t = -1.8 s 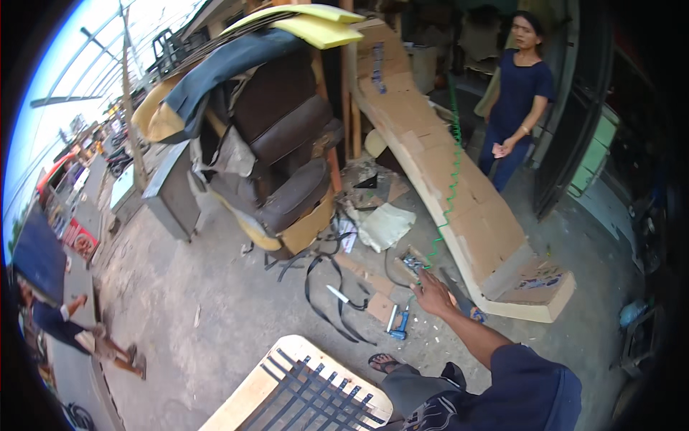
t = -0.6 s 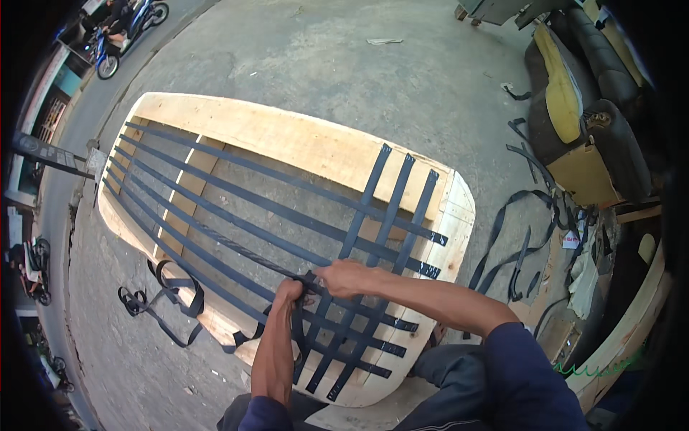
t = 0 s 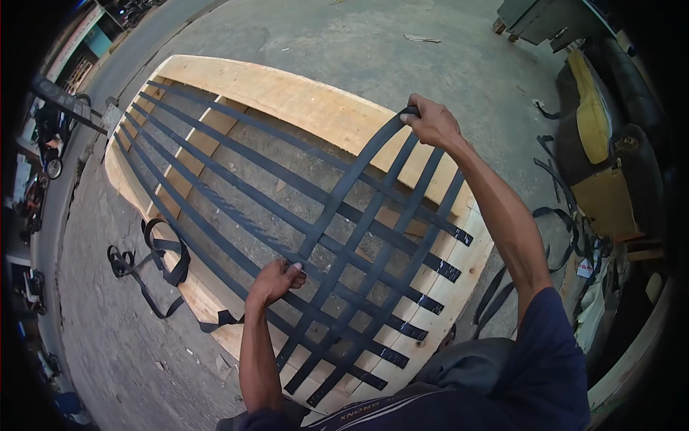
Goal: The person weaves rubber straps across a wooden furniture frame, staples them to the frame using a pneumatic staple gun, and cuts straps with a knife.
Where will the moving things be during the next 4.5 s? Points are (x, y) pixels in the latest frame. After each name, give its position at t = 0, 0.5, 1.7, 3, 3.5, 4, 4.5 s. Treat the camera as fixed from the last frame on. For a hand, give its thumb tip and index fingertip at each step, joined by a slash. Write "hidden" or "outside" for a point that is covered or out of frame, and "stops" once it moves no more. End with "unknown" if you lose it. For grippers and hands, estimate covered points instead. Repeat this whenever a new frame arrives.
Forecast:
blue pneumatic staple gun: (493, 377) (493, 377) (493, 377) (401, 107) (398, 110) (392, 130) (556, 252)
long black rubber strap: (167, 253) (176, 254) (196, 250) (174, 247) (172, 248) (167, 257) (432, 180)
left hand: (300, 263)/(301, 267) (315, 220)/(309, 221) (365, 145)/(362, 135) (380, 148)/(379, 141) (381, 148)/(379, 141) (363, 151)/(358, 140) (519, 276)/(518, 249)
right hand: (401, 109)/(409, 110) (343, 187)/(345, 185) (517, 341)/(521, 333) (400, 120)/(411, 118) (404, 120)/(417, 122) (401, 146)/(413, 146) (543, 260)/(540, 259)

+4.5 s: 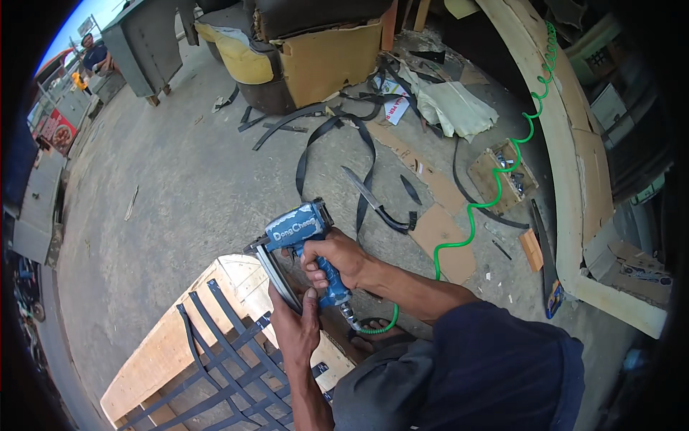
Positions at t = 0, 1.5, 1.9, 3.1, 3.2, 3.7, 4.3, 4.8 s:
blue pneumatic staple gun: (298, 235) (297, 258) (295, 267) (315, 277) (317, 277) (318, 274) (328, 277) (332, 276)
wooden box of staples: (504, 176) (380, 226) stops
strip of staples: hidden hidden hidden (390, 207) (391, 209) (385, 220) (330, 231) (315, 237)
left hand: (312, 287)/(287, 272) (299, 328)/(310, 343) (309, 336)/(318, 350) (337, 350)/(334, 358) (338, 350)/(333, 358) (341, 351)/(332, 357) (349, 354)/(329, 350) (352, 348)/(331, 348)
right hand: (302, 255)/(301, 258) (402, 234)/(394, 217) (407, 211)/(399, 200) (402, 201)/(397, 184) (404, 198)/(400, 180) (394, 198)/(400, 191) (335, 198)/(329, 187) (313, 224)/(303, 220)

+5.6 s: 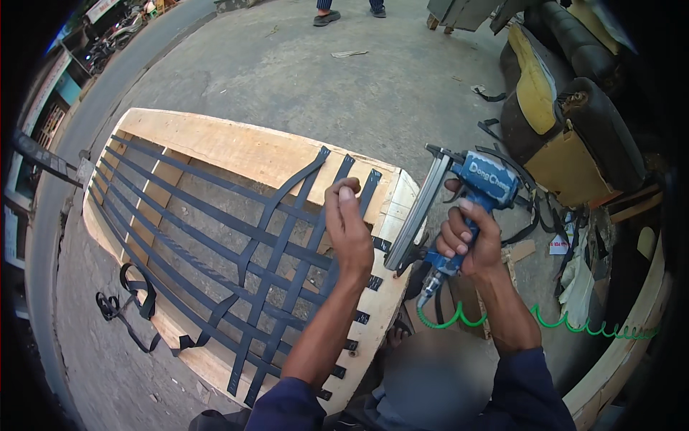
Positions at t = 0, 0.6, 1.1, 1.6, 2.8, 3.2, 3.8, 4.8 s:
blue pneumatic staple gun: (474, 192) (304, 126) (305, 126) (307, 125) (351, 176) (373, 258) (241, 323) (248, 374)
left hand: (339, 191)/(346, 181) (297, 169)/(285, 166) (299, 169)/(291, 171) (297, 169)/(290, 169) (268, 203)/(260, 188) (213, 344)/(203, 330) (219, 383)/(225, 386) (224, 384)/(233, 389)
right hand: (464, 198)/(445, 183) (314, 139)/(324, 136) (314, 138)/(326, 135) (318, 136)/(330, 137) (356, 191)/(364, 185) (378, 279)/(391, 267) (238, 348)/(252, 337) (246, 378)/(241, 362)

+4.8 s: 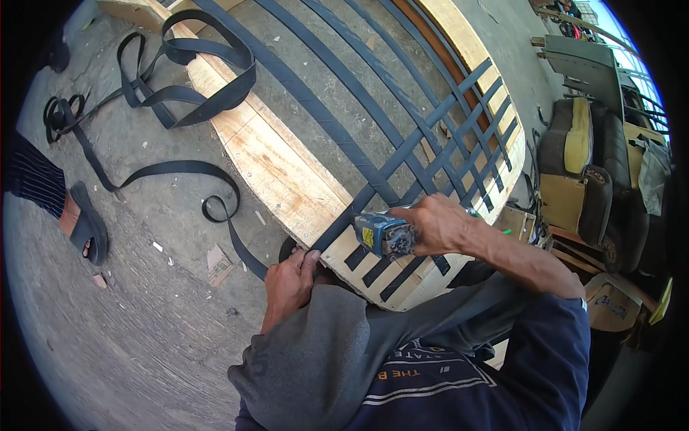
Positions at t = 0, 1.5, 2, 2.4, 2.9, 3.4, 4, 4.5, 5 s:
blue pneumatic staple gun: (385, 234) (525, 243) (462, 249) (466, 262) stops
black-handled knife: hidden hidden hidden (508, 197) (505, 173) (553, 224) (357, 264) (349, 264) (441, 168)
long black rubber strap: (199, 75) (216, 51) (216, 51) (216, 51) (176, 66) (185, 80) (187, 86) (205, 72) (181, 75)
black rubber strap offcut: (523, 175) (523, 175) (523, 175) (523, 175) (509, 162) (517, 176) stops
left hand: (313, 249)/(311, 258) (425, 144)/(431, 112) (431, 137)/(440, 112) (427, 81)/(407, 65) (277, 213)/(261, 207) (301, 244)/(289, 236) (302, 249)/(299, 249) (309, 258)/(307, 263) (198, 289)/(194, 286)
right hand: (407, 238)/(392, 215) (521, 260)/(518, 252) (451, 265)/(460, 246) (485, 202)/(491, 195) (510, 176)/(510, 186) (541, 229)/(538, 223) (379, 287)/(381, 288) (371, 285)/(368, 285) (460, 222)/(454, 219)

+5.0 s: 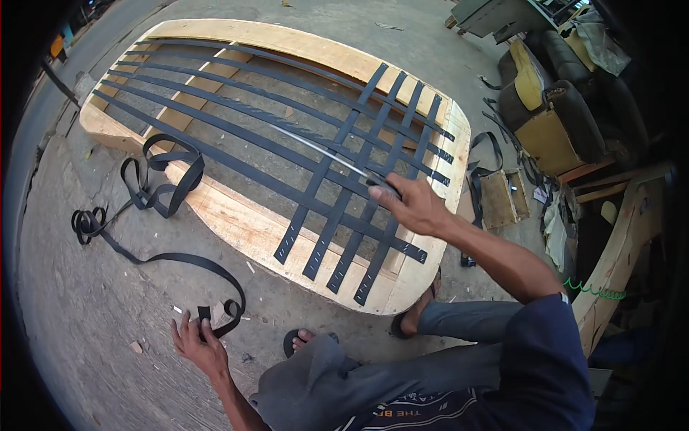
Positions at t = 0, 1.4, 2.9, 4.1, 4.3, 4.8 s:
black-handled knife: (342, 162) (356, 53) (353, 58) (353, 58) (353, 58) (342, 55)
long black rubber strap: (167, 175) (151, 193) (170, 146) (178, 142) (195, 98) (176, 141)
right hand: (373, 191)/(388, 198) (380, 64)/(378, 56) (368, 64)/(368, 68) (342, 123)/(340, 127) (383, 61)/(385, 66) (368, 69)/(364, 61)

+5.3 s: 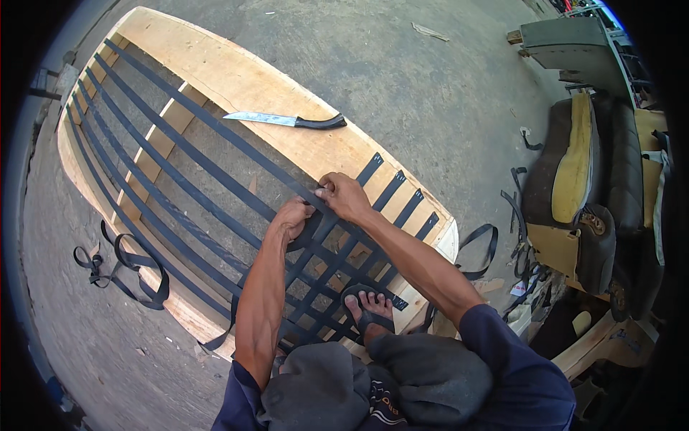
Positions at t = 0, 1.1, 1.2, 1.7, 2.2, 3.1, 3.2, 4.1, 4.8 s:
blue pneumatic staple gun: hidden hidden hidden (393, 345) (423, 365) (368, 133) (369, 130) (360, 136) (445, 228)
long black rubber strap: (138, 269) (149, 265) (143, 275) (148, 283) (162, 280) (133, 268) (134, 268) (134, 273) (139, 264)
left hand: (314, 208)/(319, 200) (327, 182)/(331, 160) (309, 184)/(321, 161) (290, 166)/(297, 148) (314, 175)/(318, 157) (321, 182)/(330, 160) (321, 182)/(330, 160) (316, 187)/(322, 164) (213, 330)/(201, 323)
right hand: (313, 193)/(321, 184) (363, 133)/(362, 119) (384, 180)/(385, 164) (395, 351)/(398, 343) (422, 368)/(426, 361) (379, 144)/(377, 134) (379, 144)/(376, 134) (374, 147)/(372, 140) (446, 247)/(448, 236)

